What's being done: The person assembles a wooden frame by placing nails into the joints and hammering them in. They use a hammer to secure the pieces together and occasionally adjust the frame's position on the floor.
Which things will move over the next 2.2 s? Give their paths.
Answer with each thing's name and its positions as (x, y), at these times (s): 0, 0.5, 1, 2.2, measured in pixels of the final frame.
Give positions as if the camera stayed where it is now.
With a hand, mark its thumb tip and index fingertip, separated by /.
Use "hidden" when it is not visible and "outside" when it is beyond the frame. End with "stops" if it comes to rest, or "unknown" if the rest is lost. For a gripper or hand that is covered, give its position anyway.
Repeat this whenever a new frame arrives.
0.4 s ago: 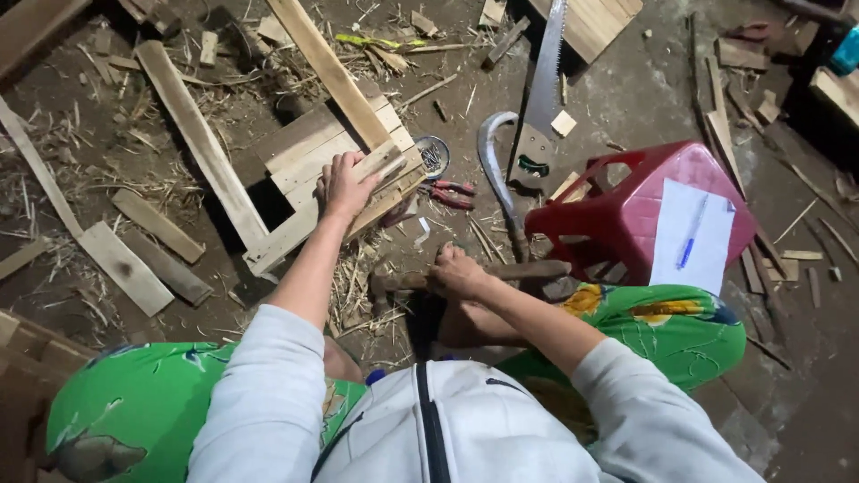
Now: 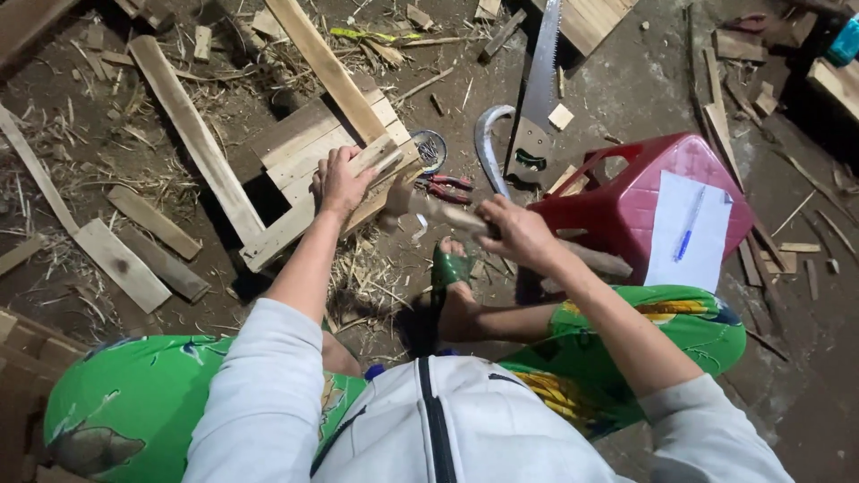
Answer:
wooden-handled hammer: (467, 220) (443, 158) (416, 158) (429, 128)
right hand: (477, 241)/(480, 220) (450, 207)/(459, 183) (430, 198)/(439, 179) (427, 167)/(448, 160)

